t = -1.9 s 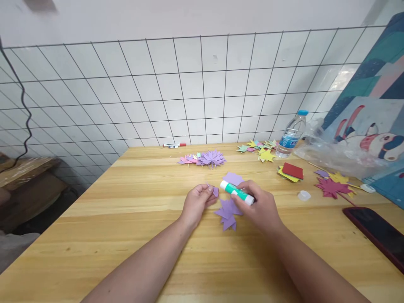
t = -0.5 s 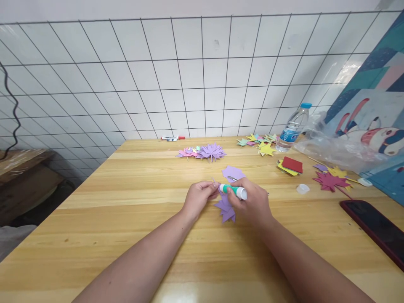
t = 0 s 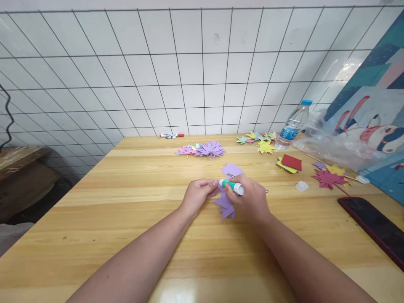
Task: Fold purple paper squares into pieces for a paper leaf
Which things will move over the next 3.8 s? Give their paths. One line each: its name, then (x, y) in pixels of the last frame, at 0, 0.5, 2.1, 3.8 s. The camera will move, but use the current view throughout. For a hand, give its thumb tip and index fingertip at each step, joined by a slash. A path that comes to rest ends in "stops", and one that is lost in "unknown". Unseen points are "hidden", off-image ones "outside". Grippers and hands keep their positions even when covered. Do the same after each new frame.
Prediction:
green and white glue stick: (232, 186) (229, 190) (263, 162) (267, 162)
rolled purple paper stem: (217, 184) (216, 182) (211, 184) (195, 178)
left hand: (220, 183)/(220, 185) (218, 181)/(216, 185) (211, 178)/(209, 181) (196, 169)/(198, 174)
right hand: (227, 184)/(230, 183) (225, 189)/(227, 189) (260, 164)/(264, 156) (263, 163)/(267, 162)

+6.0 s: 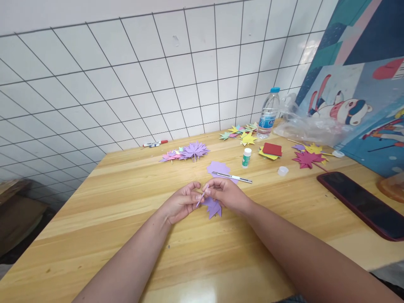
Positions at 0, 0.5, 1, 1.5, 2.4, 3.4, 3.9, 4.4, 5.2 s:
green and white glue stick: (246, 158) (246, 158) (246, 158) (241, 153) (214, 193) (215, 194) (221, 185) (215, 195) (217, 189)
rolled purple paper stem: (201, 198) (219, 173) hidden hidden hidden hidden hidden hidden hidden
purple paper leaf: (213, 207) (213, 207) (217, 200) (215, 199) (210, 206) (211, 208) (213, 200) stops
left hand: (202, 198)/(200, 188) (205, 196)/(206, 195) (218, 222)/(220, 201) (215, 229)/(218, 203) (217, 244)/(217, 204) (217, 234)/(218, 206) (209, 226)/(216, 207) (220, 243)/(219, 207) (221, 235)/(220, 209)
right hand: (204, 192)/(205, 191) (220, 174)/(223, 172) (250, 160)/(260, 148) (239, 160)/(239, 152) (215, 192)/(221, 196) (214, 193)/(221, 196) (223, 182)/(229, 188) (214, 194)/(220, 197) (215, 188)/(221, 191)

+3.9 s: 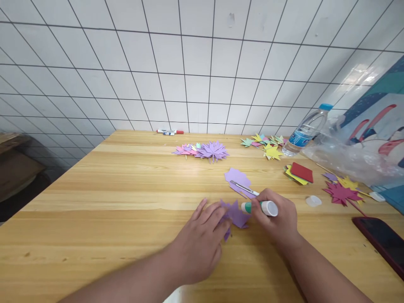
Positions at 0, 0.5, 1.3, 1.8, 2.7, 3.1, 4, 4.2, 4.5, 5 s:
green and white glue stick: (259, 208) (243, 215) (245, 207) (258, 211) (245, 216) (256, 208) (247, 216) (247, 215) (243, 213) (254, 204)
left hand: (225, 248)/(236, 226) (238, 274)/(239, 226) (239, 264)/(239, 228) (235, 263)/(236, 244) (238, 264)/(237, 234) (236, 259)/(236, 236) (238, 259)/(240, 230) (238, 261)/(239, 233) (240, 269)/(239, 233) (238, 264)/(236, 239)
right hand: (251, 200)/(257, 209) (235, 210)/(241, 215) (236, 202)/(241, 207) (250, 202)/(255, 211) (234, 211)/(239, 215) (246, 201)/(250, 207) (236, 210)/(241, 215) (236, 209)/(240, 213) (233, 208)/(237, 212) (244, 196)/(248, 201)

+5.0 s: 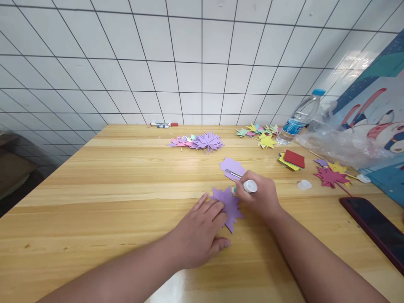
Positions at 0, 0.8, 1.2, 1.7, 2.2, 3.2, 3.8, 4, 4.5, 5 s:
green and white glue stick: (246, 188) (237, 205) (235, 203) (242, 197) (245, 199) (253, 182) (266, 157) (263, 161) stops
purple paper leaf: (227, 207) (228, 217) (228, 220) (230, 216) (232, 220) (231, 219) (231, 214) (228, 211) (224, 212) (223, 210)
left hand: (232, 243)/(230, 222) (230, 241)/(234, 226) (230, 246)/(235, 222) (229, 246)/(229, 228) (228, 246)/(232, 232) (223, 232)/(227, 227) (221, 231)/(234, 218) (221, 226)/(232, 214) (216, 214)/(222, 202) (216, 214)/(222, 204)
right hand: (237, 182)/(242, 187) (228, 201)/(233, 205) (226, 204)/(230, 204) (235, 194)/(239, 197) (237, 194)/(241, 199) (248, 176)/(251, 180) (268, 159)/(260, 157) (257, 164)/(262, 158) (256, 171)/(255, 164) (240, 187)/(238, 190)

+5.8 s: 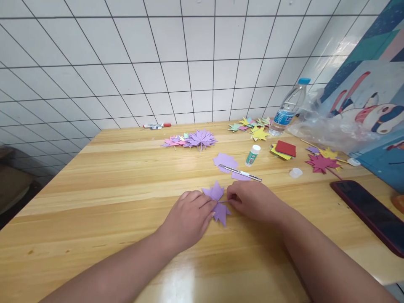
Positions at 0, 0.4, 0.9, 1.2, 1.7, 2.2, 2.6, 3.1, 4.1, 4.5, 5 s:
rolled purple paper stem: (221, 202) (220, 202) (222, 201) (223, 203) (219, 205) (213, 207) (212, 204) (214, 203) (217, 210) stops
purple paper leaf: (217, 203) (217, 203) (217, 203) (215, 200) (213, 202) (209, 200) stops
small purple paper rectangle: (241, 177) (241, 177) (241, 177) (241, 177) (241, 177) (241, 177) (241, 177) (241, 177) (237, 175) (238, 175) (213, 191)
left hand: (213, 212)/(219, 204) (215, 213)/(221, 205) (217, 215)/(221, 207) (206, 211)/(219, 207) (208, 207)/(217, 206) (208, 205)/(212, 197) (208, 205)/(212, 192) (206, 204)/(213, 193) (203, 197)/(214, 190) (201, 192)/(209, 187) (206, 190)/(208, 196)
right hand: (235, 198)/(233, 202) (231, 199)/(229, 203) (230, 199)/(229, 203) (231, 196)/(232, 196) (224, 199)/(221, 201) (220, 207)/(214, 211) (220, 203)/(209, 206) (221, 198)/(209, 196) (242, 179)/(238, 178) (242, 175)/(241, 177) (221, 196)/(215, 196)

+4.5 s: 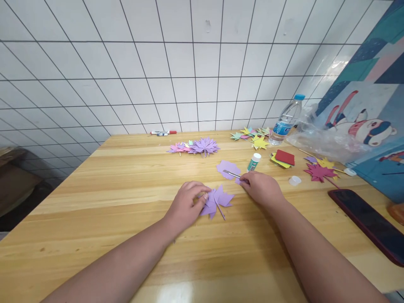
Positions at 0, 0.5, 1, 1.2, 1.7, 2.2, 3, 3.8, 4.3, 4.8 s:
small purple paper rectangle: (240, 181) (217, 194) (217, 197) (213, 197) (213, 199) (213, 199) (218, 197) (218, 197) (216, 195) (214, 192)
left hand: (206, 195)/(213, 192) (210, 193)/(211, 200) (212, 196)/(210, 202) (208, 193)/(206, 201) (208, 197)/(205, 203) (209, 199)/(206, 202) (214, 218)/(217, 204) (217, 224)/(220, 200) (222, 225)/(218, 200) (201, 189)/(204, 179)
right hand: (244, 181)/(243, 184) (224, 200)/(218, 200) (219, 195)/(218, 192) (220, 192)/(219, 196) (225, 198)/(221, 200) (223, 198)/(219, 202) (222, 198)/(217, 196) (221, 197)/(217, 196) (224, 193)/(220, 190) (227, 195)/(230, 199)

